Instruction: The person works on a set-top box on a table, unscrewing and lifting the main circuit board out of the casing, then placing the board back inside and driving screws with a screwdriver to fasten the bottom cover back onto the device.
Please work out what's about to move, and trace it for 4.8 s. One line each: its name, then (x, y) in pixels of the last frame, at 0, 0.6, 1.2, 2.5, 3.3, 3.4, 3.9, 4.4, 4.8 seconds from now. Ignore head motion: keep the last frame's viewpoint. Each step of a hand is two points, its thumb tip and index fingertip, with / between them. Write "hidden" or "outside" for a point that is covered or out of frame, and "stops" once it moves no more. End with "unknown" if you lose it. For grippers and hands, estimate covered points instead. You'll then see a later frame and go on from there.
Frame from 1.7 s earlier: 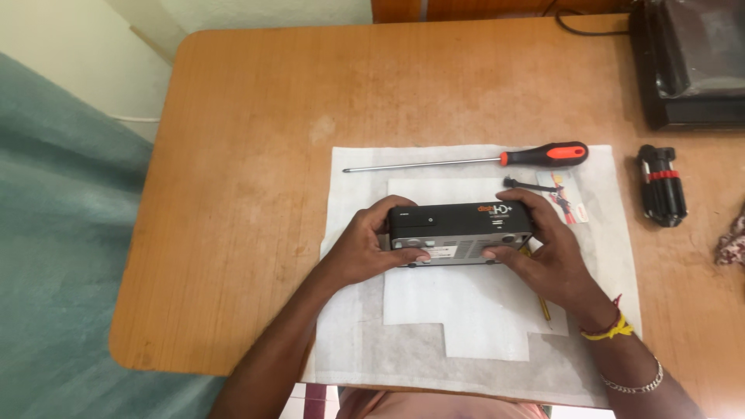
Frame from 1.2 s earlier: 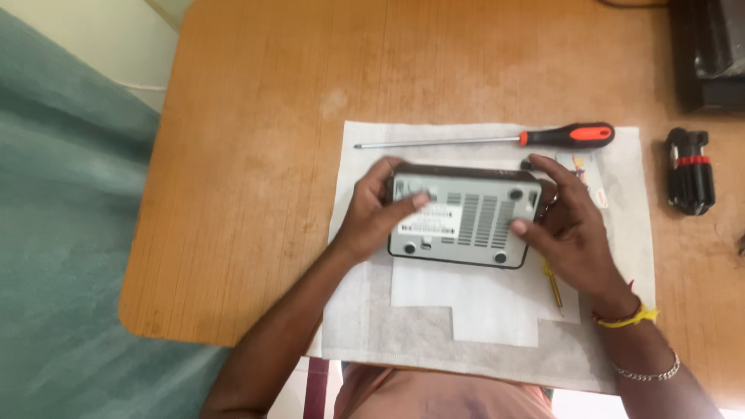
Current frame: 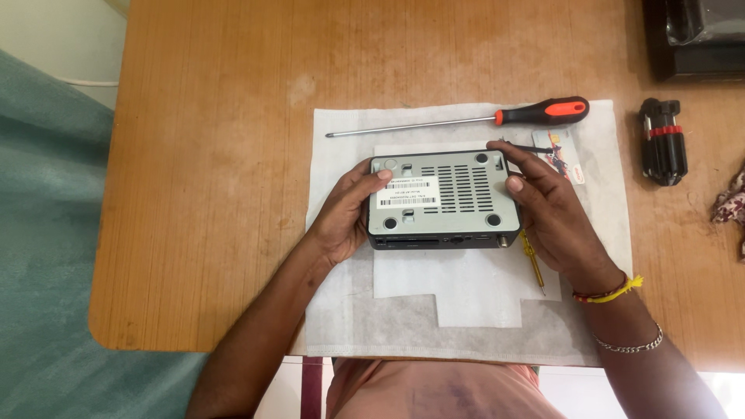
set-top box: (442, 199) (444, 199) (441, 207) (444, 219) (447, 215) stops
small red screwdriver: hidden hidden hidden hidden (482, 167) (485, 166) (507, 158) (505, 164) (505, 164)
left hand: (386, 171)/(401, 165) (386, 170)/(403, 166) (393, 184)/(400, 166) (412, 199)/(415, 178) (440, 294)/(443, 173) (437, 286)/(446, 176) (437, 260)/(442, 171) (435, 268)/(437, 167) (441, 255)/(433, 152)
right hand: (509, 180)/(492, 148) (508, 179)/(492, 149) (501, 190)/(491, 161) (488, 191)/(484, 174) (509, 185)/(509, 166) (506, 180)/(506, 168) (520, 169)/(524, 165) (558, 154)/(557, 147) (542, 162)/(544, 156)

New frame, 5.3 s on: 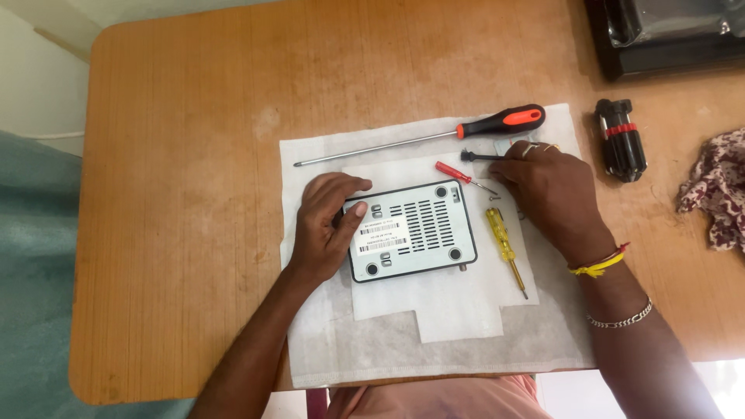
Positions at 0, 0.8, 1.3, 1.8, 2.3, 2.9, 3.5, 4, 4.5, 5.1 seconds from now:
long screwdriver with black and orange handle: (424, 139) (424, 139) (424, 139) (424, 139) (424, 139) (424, 139) (424, 139) (424, 139) (426, 138) (445, 58)
left hand: (366, 201)/(370, 185) (465, 198)/(465, 188) (463, 194)/(465, 190) (447, 184)/(451, 171) (443, 189)/(447, 182) (443, 190)/(449, 183) (444, 188)/(450, 183) (398, 141)/(404, 127) (402, 150)/(404, 143) (389, 95)/(387, 91)
right hand: (497, 175)/(495, 171) (474, 195)/(478, 182) (475, 195)/(474, 181) (475, 195)/(473, 186) (467, 199)/(463, 187) (464, 201)/(464, 191) (458, 197)/(463, 186) (462, 202)/(455, 192) (461, 205)/(459, 191) (475, 181)/(471, 155)

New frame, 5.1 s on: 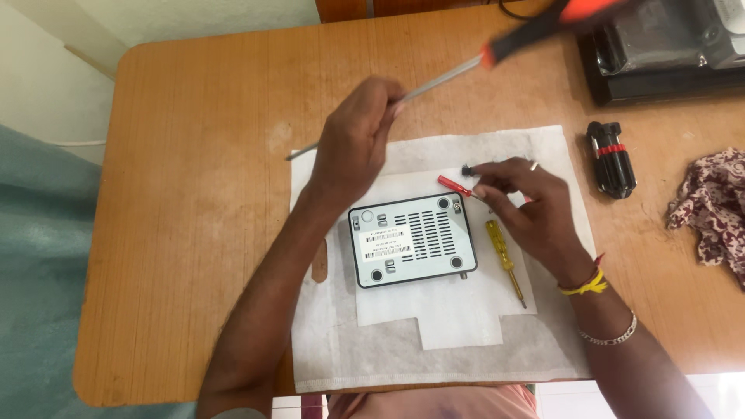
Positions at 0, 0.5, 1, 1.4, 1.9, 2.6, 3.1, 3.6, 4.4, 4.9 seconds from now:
long screwdriver with black and orange handle: (448, 76) (528, 39) (557, 97) (550, 92) (536, 87) (541, 82) (527, 73) (529, 82) (536, 103) (533, 92)
left hand: (398, 107)/(396, 104) (507, 125)/(515, 117) (485, 182)/(490, 174) (480, 182)/(491, 171) (478, 181)/(487, 168) (481, 186)/(489, 167) (480, 180)/(485, 168) (480, 183)/(483, 173) stops
right hand: (475, 188)/(471, 164) (475, 199)/(468, 191) (469, 196)/(465, 184) (465, 194)/(465, 187) (464, 194)/(467, 191) (461, 192)/(468, 186) (468, 190)/(464, 183) (469, 188)/(468, 189) (468, 198)/(463, 185) (468, 193)/(465, 183)

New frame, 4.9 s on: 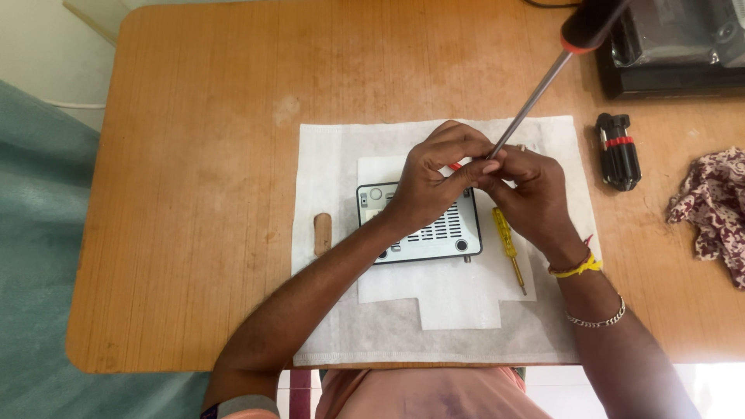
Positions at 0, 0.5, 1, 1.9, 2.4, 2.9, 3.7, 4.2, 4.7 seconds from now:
long screwdriver with black and orange handle: (551, 74) (548, 90) (553, 80) (550, 90) (552, 93) (561, 109) (525, 104) (545, 75) (560, 91)
left hand: (495, 168)/(498, 157) (494, 170)/(497, 158) (495, 170)/(498, 157) (494, 173)/(495, 161) (496, 177)/(498, 162) (498, 180)/(498, 163) (510, 172)/(507, 155) (500, 153)/(504, 143) (507, 160)/(519, 143)

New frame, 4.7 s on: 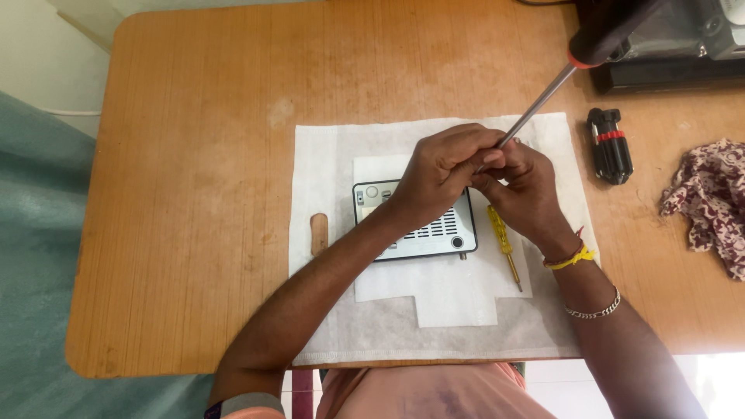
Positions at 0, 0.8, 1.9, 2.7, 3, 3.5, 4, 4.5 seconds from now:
long screwdriver with black and orange handle: (554, 85) (559, 110) (536, 88) (545, 99) (523, 89) (546, 90) (531, 90) (530, 99)
left hand: (503, 154)/(515, 137) (508, 161)/(524, 149) (505, 160)/(500, 141) (508, 165)/(509, 145) (501, 153)/(495, 149) (507, 163)/(515, 141) (501, 154)/(494, 151) (499, 161)/(508, 150)

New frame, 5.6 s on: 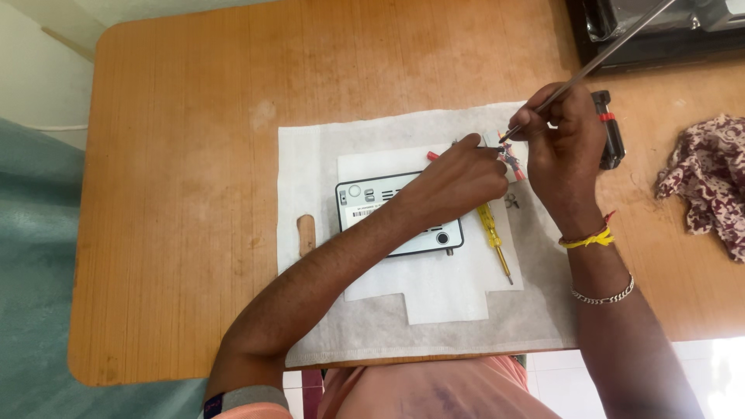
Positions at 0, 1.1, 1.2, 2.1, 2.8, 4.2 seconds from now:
long screwdriver with black and orange handle: (617, 44) (570, 30) (545, 18) (484, 30) (485, 29) (399, 33)
small metal screw: hidden (347, 164) (340, 166) (349, 176) (349, 174) (346, 194)
left hand: (481, 184)/(470, 196) (339, 166)/(346, 154) (333, 168)/(338, 158) (342, 176)/(343, 170) (343, 176)/(345, 171) (344, 189)/(345, 182)
right hand: (524, 109)/(536, 110) (448, 141)/(453, 136) (423, 142)/(430, 134) (363, 147)/(369, 140) (363, 146)/(369, 139) (344, 167)/(349, 159)

